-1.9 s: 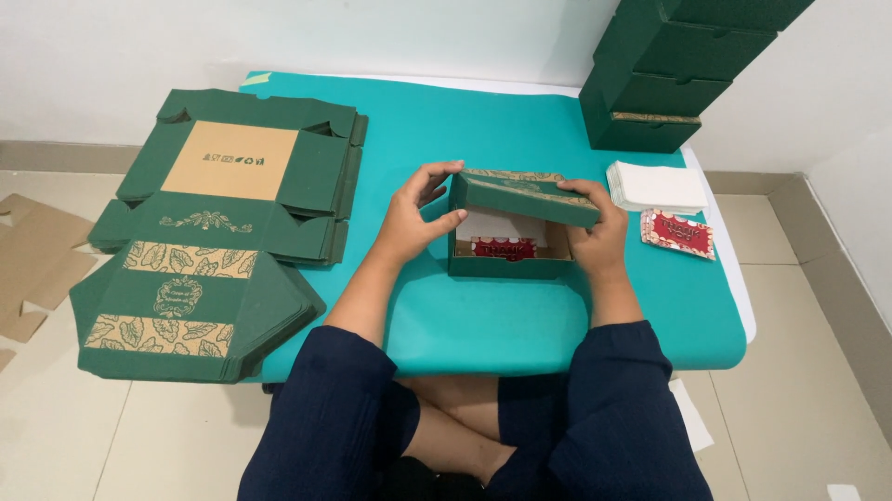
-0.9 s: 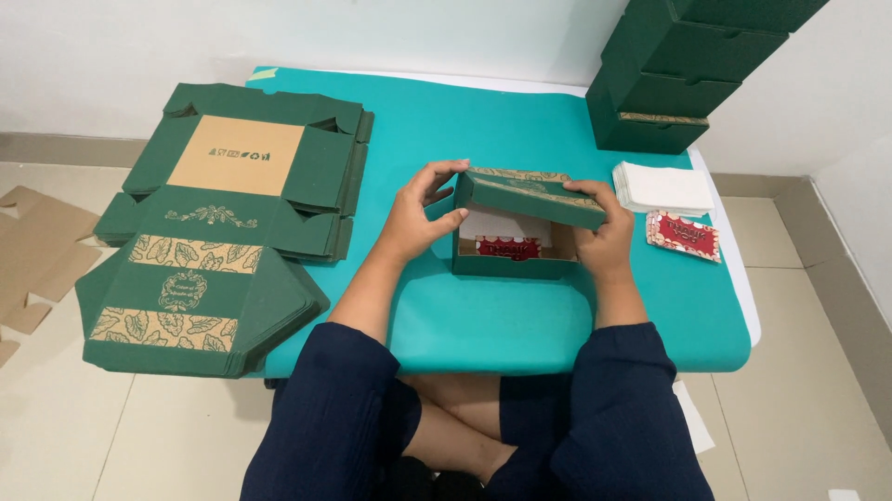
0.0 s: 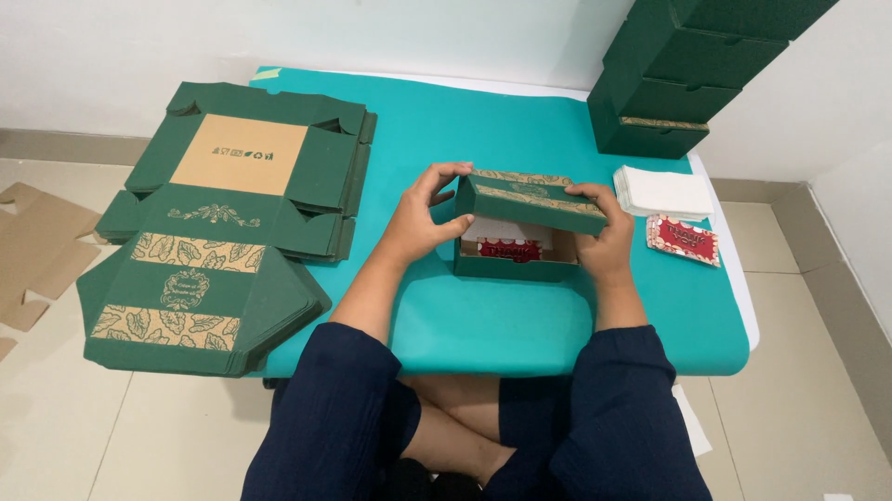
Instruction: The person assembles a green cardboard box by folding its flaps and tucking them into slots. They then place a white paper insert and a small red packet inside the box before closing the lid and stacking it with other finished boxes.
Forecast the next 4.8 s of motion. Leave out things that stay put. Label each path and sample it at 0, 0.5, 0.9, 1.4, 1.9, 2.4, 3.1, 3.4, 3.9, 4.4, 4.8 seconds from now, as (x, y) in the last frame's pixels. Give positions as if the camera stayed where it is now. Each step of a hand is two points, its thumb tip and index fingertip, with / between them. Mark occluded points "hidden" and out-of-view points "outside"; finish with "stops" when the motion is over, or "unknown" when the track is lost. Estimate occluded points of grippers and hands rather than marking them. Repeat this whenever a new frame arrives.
left hand: (473, 220)/(469, 175) (468, 213)/(469, 165) (465, 233)/(459, 155) (463, 234)/(464, 163) (455, 231)/(459, 175) (454, 233)/(463, 203) (469, 211)/(457, 172) (473, 225)/(465, 171) (468, 217)/(465, 173) stops
right hand: (567, 200)/(567, 190) (566, 202)/(568, 190) (567, 201)/(569, 191) (567, 202)/(568, 192) (569, 204)/(570, 193) (567, 208)/(568, 195) (584, 203)/(596, 173) (598, 197)/(595, 172) (603, 198)/(597, 168) (597, 196)/(588, 177) (588, 199)/(586, 187)

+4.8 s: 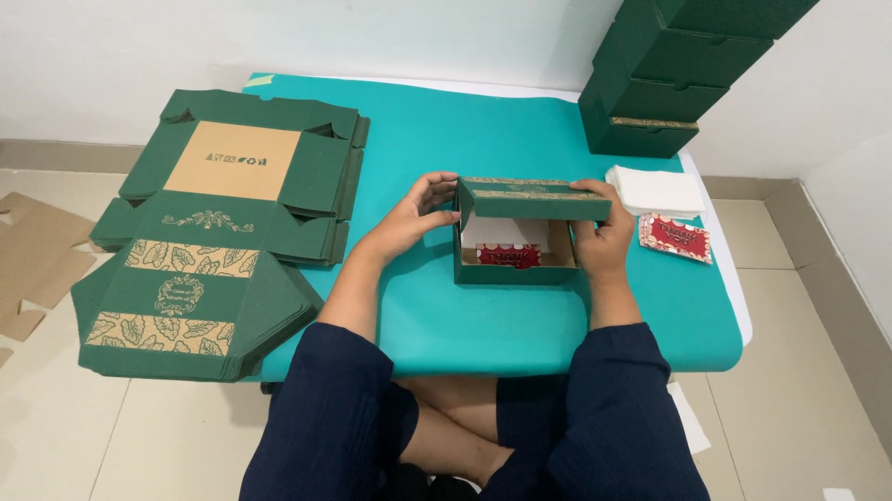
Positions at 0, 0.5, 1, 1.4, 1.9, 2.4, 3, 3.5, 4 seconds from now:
right hand: (578, 197)/(576, 185) (588, 188)/(579, 183) (587, 188)/(577, 185) (592, 187)/(578, 182) (595, 185)/(581, 182) (576, 204)/(563, 191) (581, 208)/(563, 192) (576, 211)/(564, 193) (562, 213)/(557, 199)

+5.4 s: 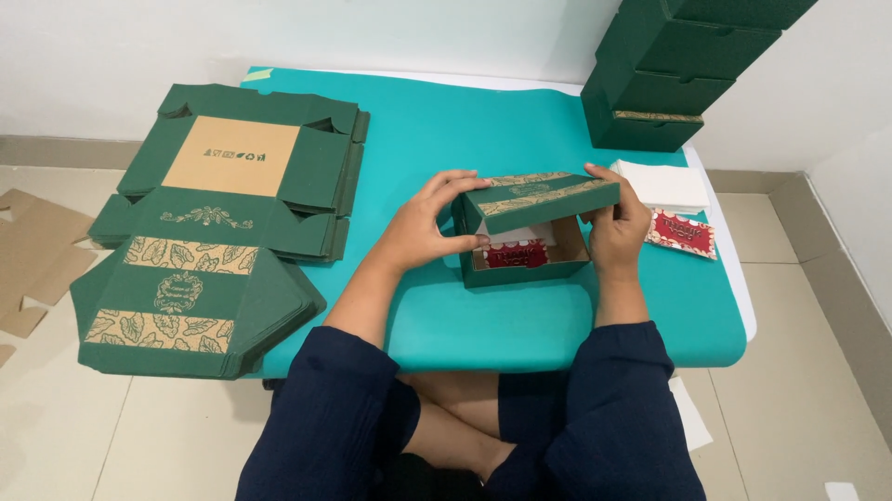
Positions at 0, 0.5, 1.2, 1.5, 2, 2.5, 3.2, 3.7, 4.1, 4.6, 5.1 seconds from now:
green cardboard box with gold leaf-patterned lid: (528, 227) (528, 228) (528, 228) (527, 228) (527, 229) (515, 208) stops
left hand: (488, 246)/(488, 184) (484, 247)/(489, 185) (483, 248)/(489, 185) (482, 247)/(489, 185) (482, 248)/(489, 185) (469, 224)/(475, 169) (469, 205)/(493, 196) (465, 235)/(496, 193) (492, 264)/(496, 187) (483, 225)/(494, 195) (490, 239)/(457, 157)
right hand: (606, 185)/(591, 166) (601, 189)/(584, 183) (604, 187)/(586, 178) (606, 190)/(588, 184) (598, 196)/(579, 188) (571, 192)/(562, 173) (575, 211)/(559, 186) (577, 236)/(560, 190) (575, 234)/(566, 204) (577, 225)/(570, 196) (572, 231)/(584, 186)

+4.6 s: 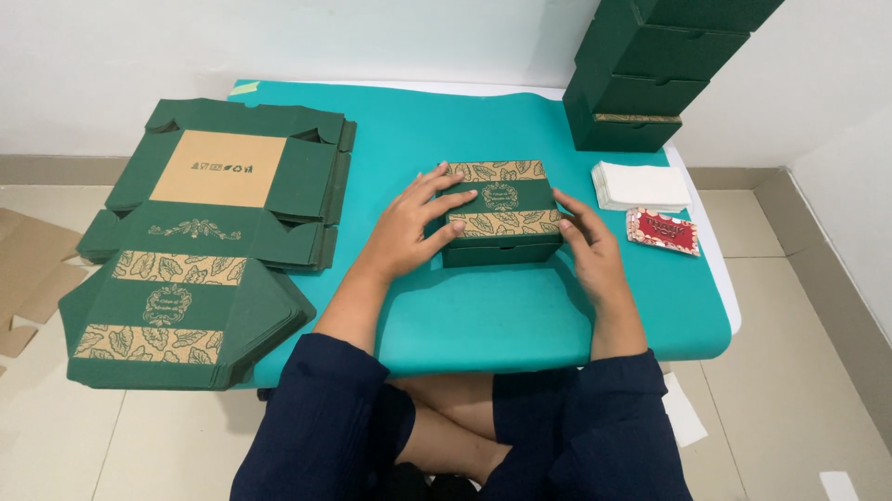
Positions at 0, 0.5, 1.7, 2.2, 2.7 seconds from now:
green cardboard box with gold leaf-patterned lid: (500, 212) (497, 210) (620, 75) outside outside
left hand: (467, 226)/(477, 196) (475, 240)/(440, 160) (490, 238)/(465, 168) (488, 244)/(487, 203) (487, 242)/(484, 204)
right hand: (560, 224)/(552, 196) (557, 230)/(566, 185) (639, 150)/(652, 97) outside outside

